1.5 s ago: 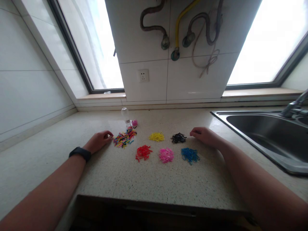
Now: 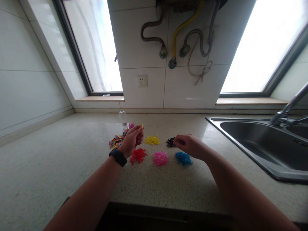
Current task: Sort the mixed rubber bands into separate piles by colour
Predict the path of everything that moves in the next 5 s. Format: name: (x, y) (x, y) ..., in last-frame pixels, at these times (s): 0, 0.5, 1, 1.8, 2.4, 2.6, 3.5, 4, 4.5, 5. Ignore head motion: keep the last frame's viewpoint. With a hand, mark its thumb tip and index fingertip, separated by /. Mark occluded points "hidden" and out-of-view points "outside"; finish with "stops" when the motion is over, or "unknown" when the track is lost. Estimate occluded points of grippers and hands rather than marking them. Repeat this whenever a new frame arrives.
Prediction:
yellow rubber band: (142, 126) (146, 128) (148, 130) (150, 138) hidden hidden hidden hidden hidden hidden
blue rubber band: hidden hidden hidden hidden hidden hidden hidden (164, 136) (171, 136) (167, 140)
left hand: (145, 129)/(141, 133) (147, 131)/(144, 135) (148, 131)/(146, 135) (150, 139)/(150, 139) (123, 121)/(129, 124) (119, 120)/(127, 125) (122, 120)/(129, 127) (139, 126)/(141, 134) (179, 172)/(168, 171) (178, 211)/(163, 203)
right hand: (175, 144)/(177, 146) (175, 146)/(176, 148) (175, 146)/(176, 149) (175, 146)/(176, 149) (172, 144)/(173, 147) (164, 141)/(163, 143) (130, 140)/(132, 142) (163, 137)/(163, 137) (173, 136)/(172, 135) (169, 143)/(170, 142)

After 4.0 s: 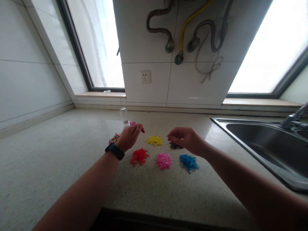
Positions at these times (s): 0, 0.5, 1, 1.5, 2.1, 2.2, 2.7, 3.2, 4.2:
blue rubber band: (168, 137) (177, 137) (172, 142) (170, 147) (169, 148) (170, 147) (171, 147) (172, 143) (175, 143)
left hand: (141, 125)/(144, 134) (185, 178)/(172, 175) (186, 224)/(168, 214) outside/(170, 225) outside/(167, 221) outside/(168, 221) outside/(168, 221) outside/(167, 221) outside/(167, 219)
right hand: (168, 138)/(167, 138) (178, 137)/(178, 136) (175, 145)/(175, 144) (174, 148)/(173, 147) (175, 149)/(174, 148) (175, 149)/(175, 148) (176, 148)/(176, 148) (177, 147)/(178, 148) (180, 144)/(181, 145)

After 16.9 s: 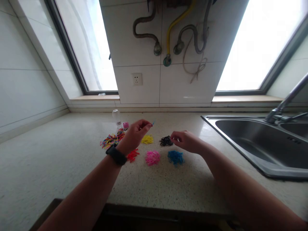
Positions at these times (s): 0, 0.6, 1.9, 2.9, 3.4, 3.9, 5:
blue rubber band: (153, 124) (163, 134) (174, 156) hidden hidden hidden hidden
left hand: (151, 125)/(152, 126) (159, 132)/(159, 136) (174, 161)/(171, 158) (102, 121)/(106, 125) (102, 122)/(106, 127) (97, 122)/(103, 126) (100, 121)/(105, 126)
right hand: (173, 141)/(172, 142) (172, 142)/(171, 142) (172, 143)/(172, 144) (172, 139)/(173, 140) (157, 136)/(157, 136) (122, 138)/(122, 136) (130, 134)/(130, 134)

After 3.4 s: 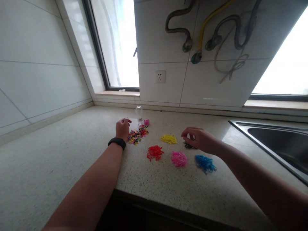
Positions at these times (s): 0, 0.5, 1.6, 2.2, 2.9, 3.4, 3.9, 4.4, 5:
red rubber band: hidden hidden (158, 133) (188, 138) (183, 139) (183, 141) (183, 141) (176, 141) (154, 158)
right hand: (185, 139)/(183, 138) (146, 135)/(146, 134) (159, 133)/(158, 133) (188, 135)/(186, 134) (185, 141)/(185, 140) (186, 144)/(186, 142) (185, 144)/(187, 142) (179, 146)/(176, 142) (164, 173)/(154, 162)

